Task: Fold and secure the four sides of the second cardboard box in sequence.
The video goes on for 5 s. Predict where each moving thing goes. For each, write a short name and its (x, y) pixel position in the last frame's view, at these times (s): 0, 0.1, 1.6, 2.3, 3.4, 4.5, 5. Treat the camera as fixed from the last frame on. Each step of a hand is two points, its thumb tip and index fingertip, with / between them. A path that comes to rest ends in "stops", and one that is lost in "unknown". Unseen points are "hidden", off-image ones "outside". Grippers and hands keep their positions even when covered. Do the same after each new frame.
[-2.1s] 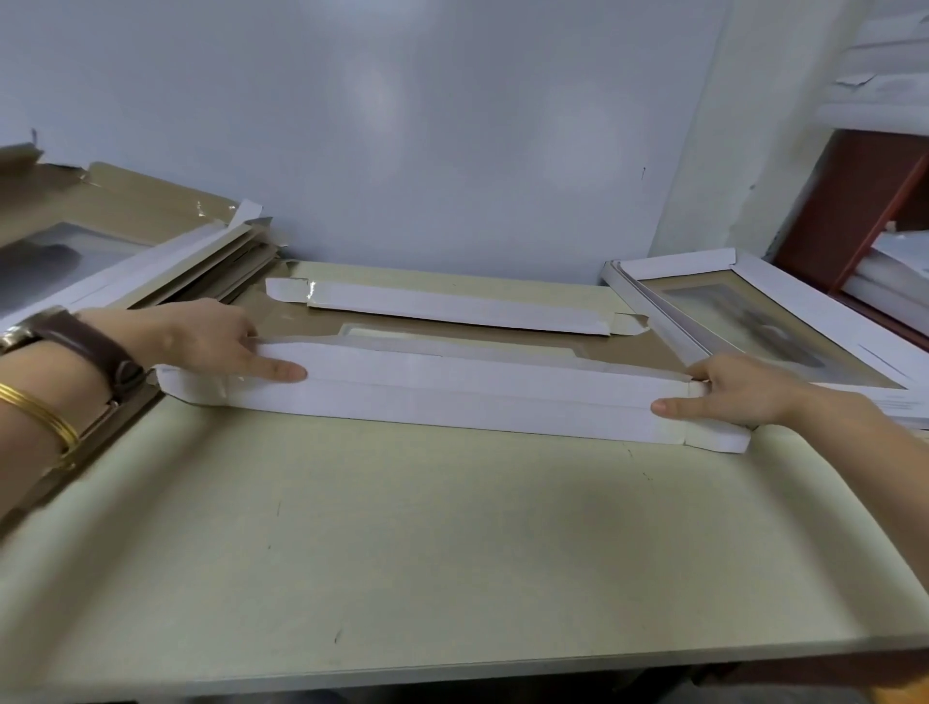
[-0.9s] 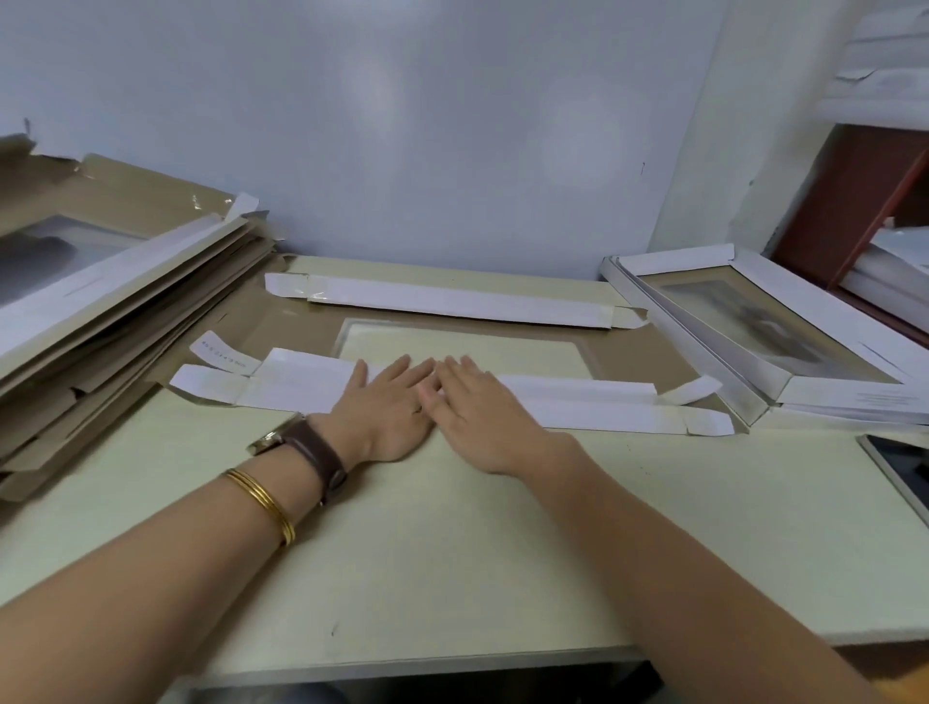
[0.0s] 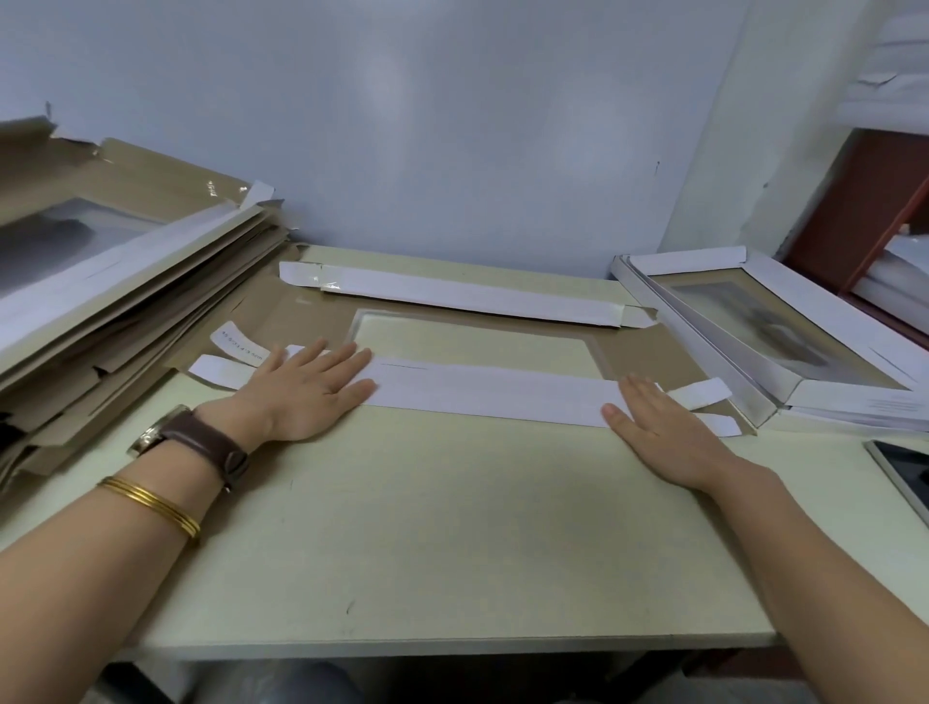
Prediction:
left hand: (368, 380)/(370, 346) (352, 376)/(354, 343) (296, 361)/(295, 346) (325, 357)/(307, 356) (448, 438)/(462, 398) (343, 419)/(356, 364) (354, 419)/(380, 400)
right hand: (607, 409)/(623, 379) (609, 406)/(626, 378) (674, 401)/(671, 401) (652, 403)/(682, 416) (463, 431)/(473, 390) (621, 451)/(626, 400) (626, 442)/(607, 414)

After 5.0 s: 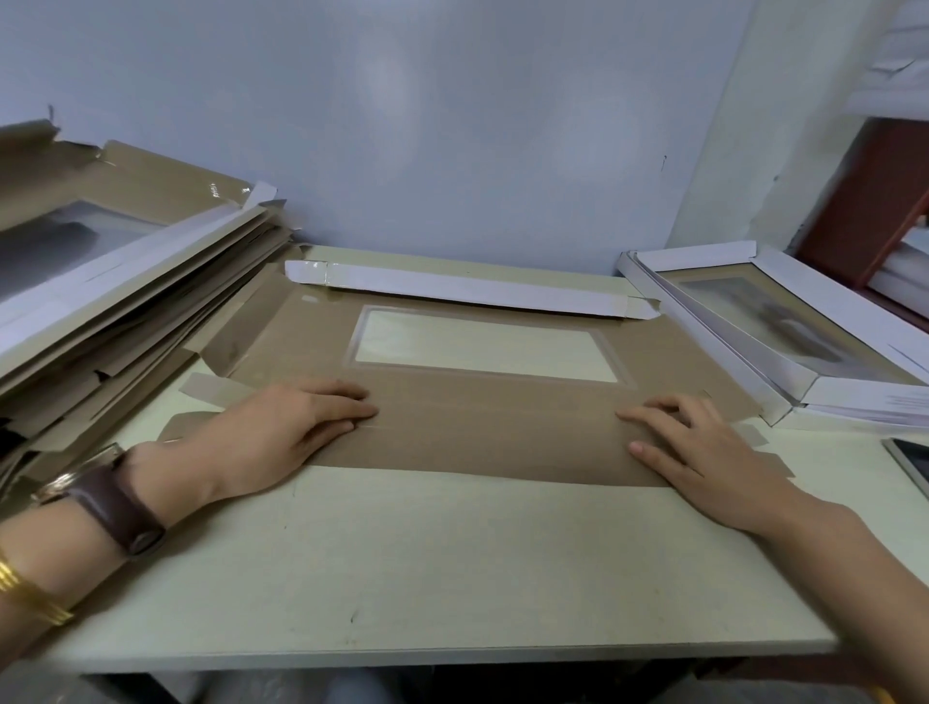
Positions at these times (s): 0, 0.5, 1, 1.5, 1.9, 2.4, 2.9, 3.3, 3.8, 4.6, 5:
left hand: (357, 421)/(383, 402) (359, 447)/(365, 420) (352, 389)/(349, 367) (475, 428)/(496, 384) (454, 437)/(465, 387) (324, 417)/(346, 370) (308, 404)/(329, 390) (313, 419)/(326, 394) (315, 380)/(307, 399) (479, 409)/(485, 355) (458, 404)/(462, 364)
right hand: (636, 443)/(616, 414) (647, 469)/(628, 432) (644, 424)/(640, 394) (493, 418)/(491, 368) (512, 433)/(524, 386) (644, 440)/(644, 394) (651, 440)/(643, 421) (657, 432)/(649, 424) (669, 405)/(689, 434) (459, 406)/(479, 358) (474, 418)/(493, 377)

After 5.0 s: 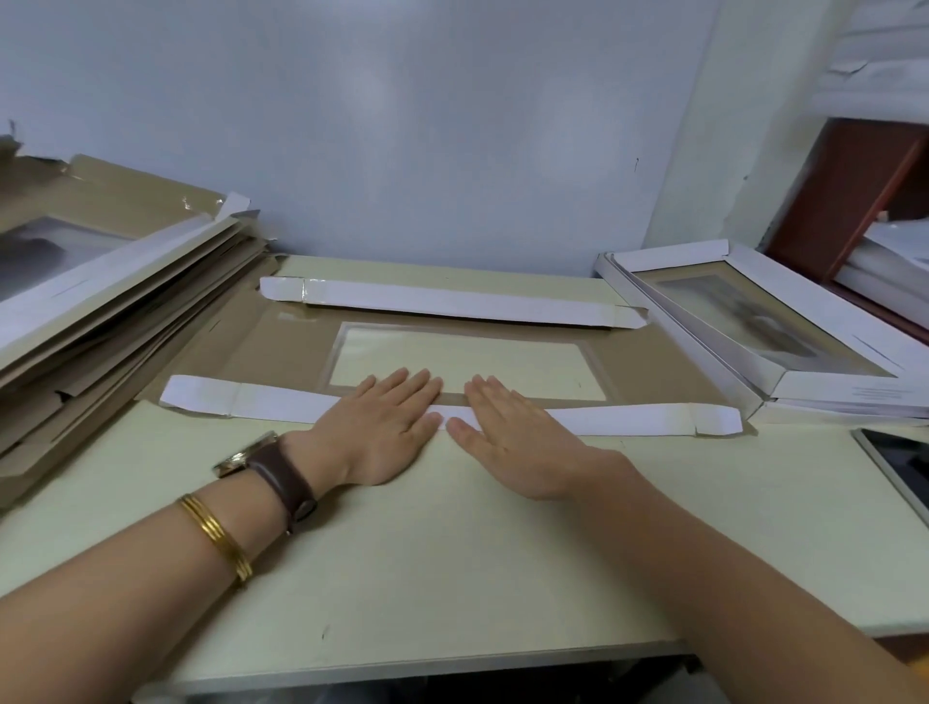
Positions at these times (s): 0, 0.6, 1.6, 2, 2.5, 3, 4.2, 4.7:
unfolded brown and white cardboard box with window: (464, 361) (466, 362) (466, 364) (474, 351) (469, 339) (494, 338) stops
left hand: (435, 411)/(439, 371) (340, 399)/(348, 363) (280, 378)/(269, 360) (424, 411)/(429, 361) (504, 394)/(510, 364) (473, 404)/(474, 371) (427, 409)/(420, 407) (377, 428)/(418, 424)
right hand: (451, 424)/(471, 382) (616, 418)/(620, 385) (637, 421)/(628, 387) (609, 415)/(614, 398) (521, 403)/(546, 439) (478, 416)/(520, 459) (555, 415)/(552, 386) (652, 431)/(620, 425)

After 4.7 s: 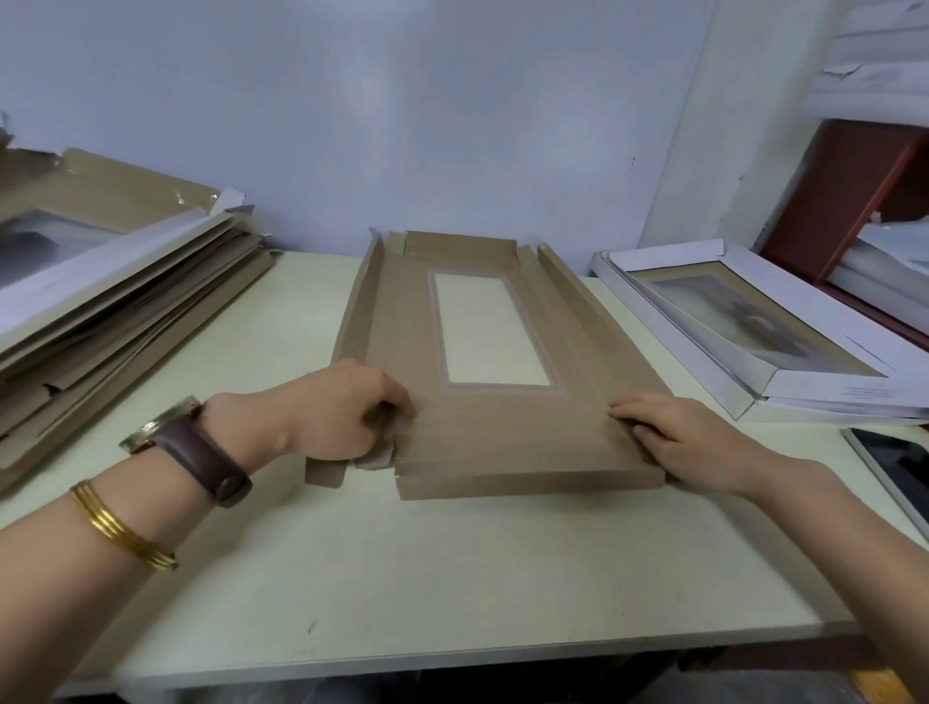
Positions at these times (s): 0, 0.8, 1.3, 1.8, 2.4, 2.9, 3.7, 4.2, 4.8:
left hand: (369, 424)/(409, 420) (407, 459)/(421, 428) (412, 389)/(377, 417) (441, 408)/(472, 380) (488, 427)/(474, 379) (448, 413)/(428, 368) (422, 400)/(397, 405) (422, 403)/(403, 370) (445, 463)/(421, 449)
right hand: (644, 429)/(612, 423) (627, 475)/(607, 425) (616, 403)/(661, 434) (585, 403)/(566, 382) (478, 420)/(498, 382) (556, 416)/(579, 382) (600, 410)/(617, 429) (605, 397)/(602, 402) (617, 448)/(629, 444)

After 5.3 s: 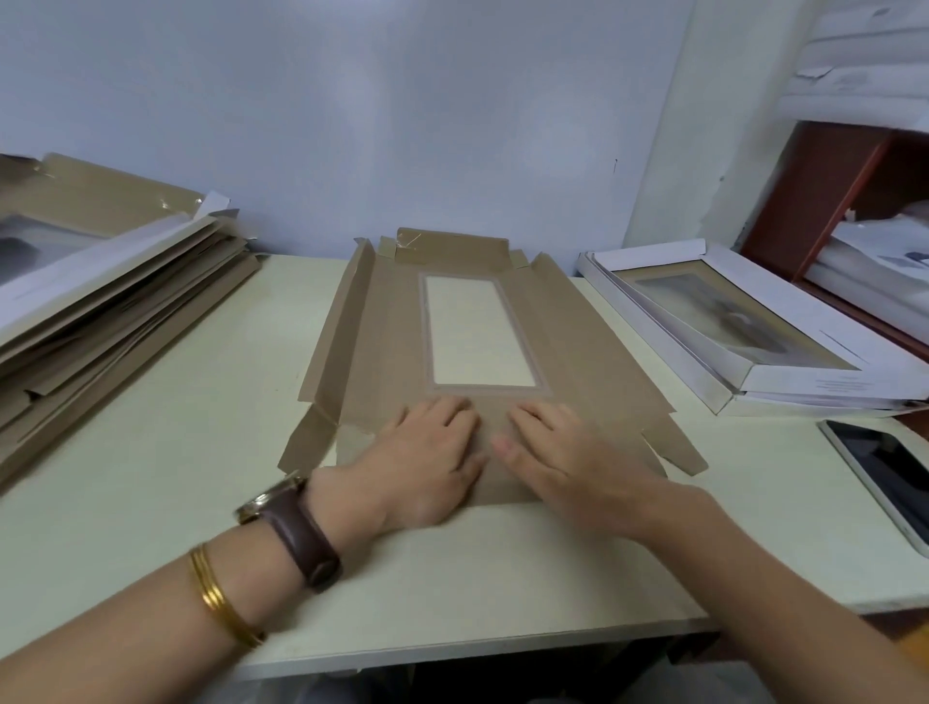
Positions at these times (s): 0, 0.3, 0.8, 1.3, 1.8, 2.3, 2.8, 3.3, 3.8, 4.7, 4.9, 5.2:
left hand: (485, 447)/(479, 415) (495, 476)/(506, 411) (448, 492)/(470, 428) (430, 510)/(440, 416) (390, 478)/(419, 453) (407, 425)/(418, 405) (402, 406)/(410, 401) (402, 410)/(408, 400) (401, 420)/(409, 400) (484, 462)/(484, 397) (477, 468)/(468, 403) (453, 465)/(445, 398)
right hand: (493, 437)/(500, 426) (467, 466)/(472, 402) (545, 496)/(533, 420) (579, 494)/(560, 424) (601, 478)/(578, 456) (595, 434)/(592, 442) (590, 422)/(591, 432) (586, 424)/(589, 433) (580, 424)/(576, 429) (464, 460)/(480, 401) (496, 470)/(506, 407) (545, 473)/(550, 408)

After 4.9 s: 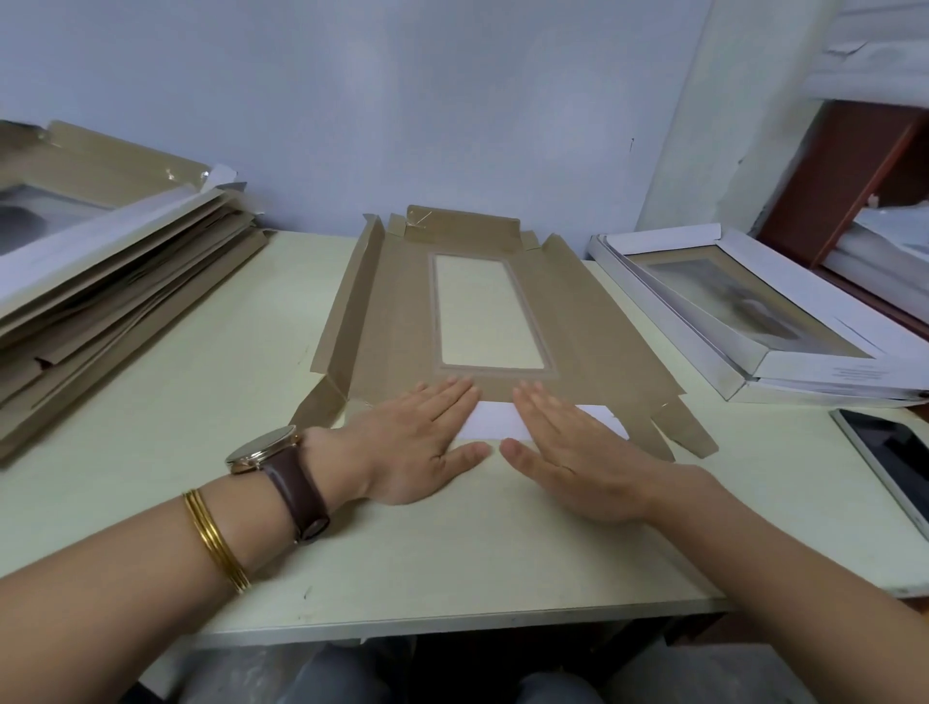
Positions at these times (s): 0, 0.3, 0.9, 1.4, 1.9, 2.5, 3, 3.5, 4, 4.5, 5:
left hand: (487, 446)/(478, 383) (462, 443)/(455, 377) (422, 415)/(425, 373) (431, 432)/(425, 410) (428, 400)/(418, 420) (402, 371)/(421, 361) (501, 400)/(509, 369) (502, 411)/(485, 359) (473, 412)/(443, 359) (453, 411)/(424, 358) (442, 393)/(412, 360)
right hand: (506, 448)/(515, 387) (555, 452)/(559, 390) (601, 450)/(593, 393) (594, 441)/(583, 415) (601, 413)/(595, 423) (590, 378)/(587, 393) (479, 376)/(473, 350) (483, 397)/(487, 366) (529, 406)/(539, 368) (592, 406)/(599, 370) (604, 406)/(609, 372)

